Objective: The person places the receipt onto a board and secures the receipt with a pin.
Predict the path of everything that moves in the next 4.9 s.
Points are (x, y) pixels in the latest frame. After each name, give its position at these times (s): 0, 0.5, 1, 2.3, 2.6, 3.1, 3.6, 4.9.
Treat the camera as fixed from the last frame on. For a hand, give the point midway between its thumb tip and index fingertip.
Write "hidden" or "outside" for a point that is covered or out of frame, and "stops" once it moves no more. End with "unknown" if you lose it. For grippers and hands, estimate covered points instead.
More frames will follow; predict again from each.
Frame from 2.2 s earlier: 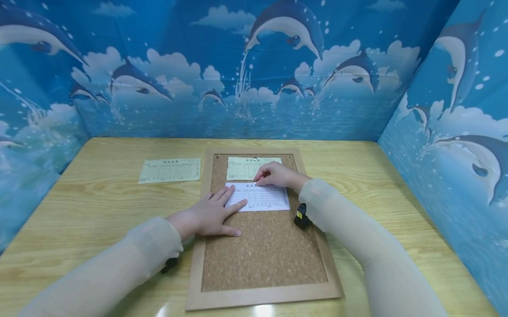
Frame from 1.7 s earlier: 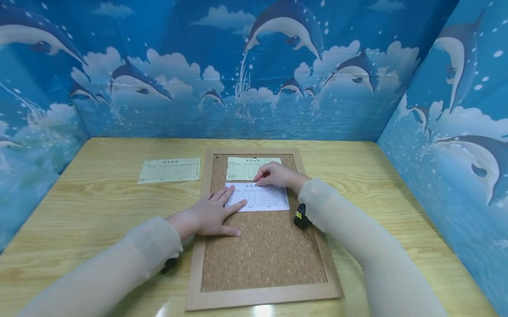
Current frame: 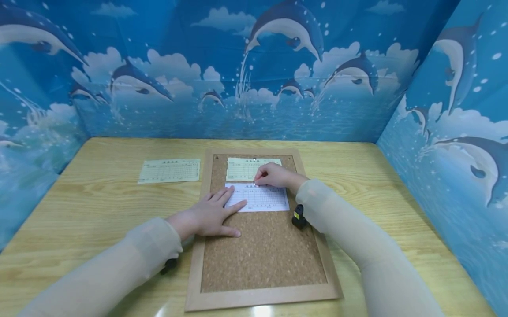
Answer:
right hand: (254, 182) (256, 185) (252, 194) (251, 195) (250, 194) (242, 183) (245, 185) (195, 169)

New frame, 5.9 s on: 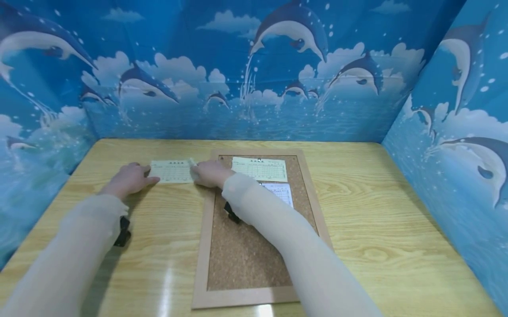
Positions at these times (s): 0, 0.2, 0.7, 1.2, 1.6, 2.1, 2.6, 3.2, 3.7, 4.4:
pale green paper receipt: (175, 172) (175, 170) (176, 168) (181, 171) (188, 177) (196, 181) (200, 186) (208, 191) (215, 196) (228, 205)
left hand: (153, 172) (154, 173) (151, 169) (153, 171) (159, 177) (166, 181) (170, 185) (177, 191) (184, 194) (196, 204)
right hand: (190, 173) (190, 163) (201, 158) (209, 170) (219, 176) (225, 180) (231, 184) (239, 190) (247, 196) (259, 205)

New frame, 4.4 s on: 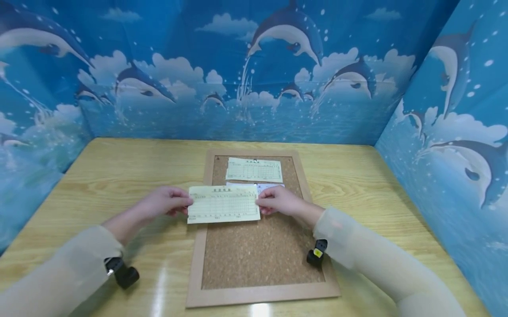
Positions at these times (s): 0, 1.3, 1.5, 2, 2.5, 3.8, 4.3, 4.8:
pale green paper receipt: (224, 203) (246, 220) (248, 221) (253, 225) (257, 229) (260, 232) stops
left hand: (192, 203) (213, 218) (216, 219) (219, 223) (223, 231) unknown
right hand: (255, 205) (276, 217) (279, 220) (286, 225) (292, 230) (289, 229) (285, 227) (269, 188)

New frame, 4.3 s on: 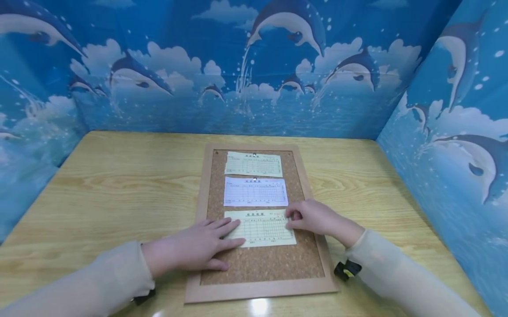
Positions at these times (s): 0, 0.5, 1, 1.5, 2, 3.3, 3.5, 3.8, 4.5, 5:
right hand: (285, 223) (269, 183) (249, 156) (243, 149) (231, 152) (218, 150) (217, 150) (217, 150) (214, 154) (214, 155)

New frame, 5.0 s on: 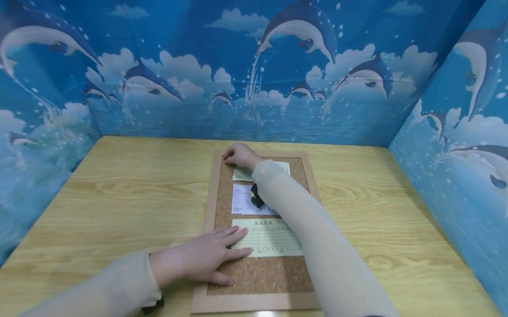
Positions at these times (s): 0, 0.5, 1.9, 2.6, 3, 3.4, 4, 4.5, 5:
small metal pushpin: (225, 160) (225, 161) (226, 166) (225, 167) (225, 165) (229, 168) (230, 172) (233, 176) (236, 181)
right hand: (223, 160) (223, 161) (225, 166) (224, 167) (225, 166) (226, 169) (229, 172) (232, 176) (235, 181)

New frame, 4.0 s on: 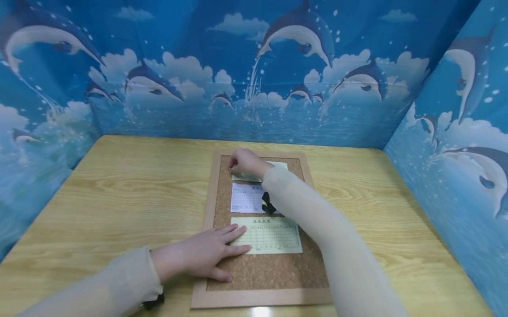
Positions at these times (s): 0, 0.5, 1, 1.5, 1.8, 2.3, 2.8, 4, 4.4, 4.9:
small metal pushpin: (229, 171) (233, 175) (235, 180) (242, 186) (245, 190) (251, 198) (253, 204) (266, 217) stops
right hand: (228, 171) (232, 176) (235, 181) (240, 188) (244, 191) (249, 199) (252, 204) (266, 221) stops

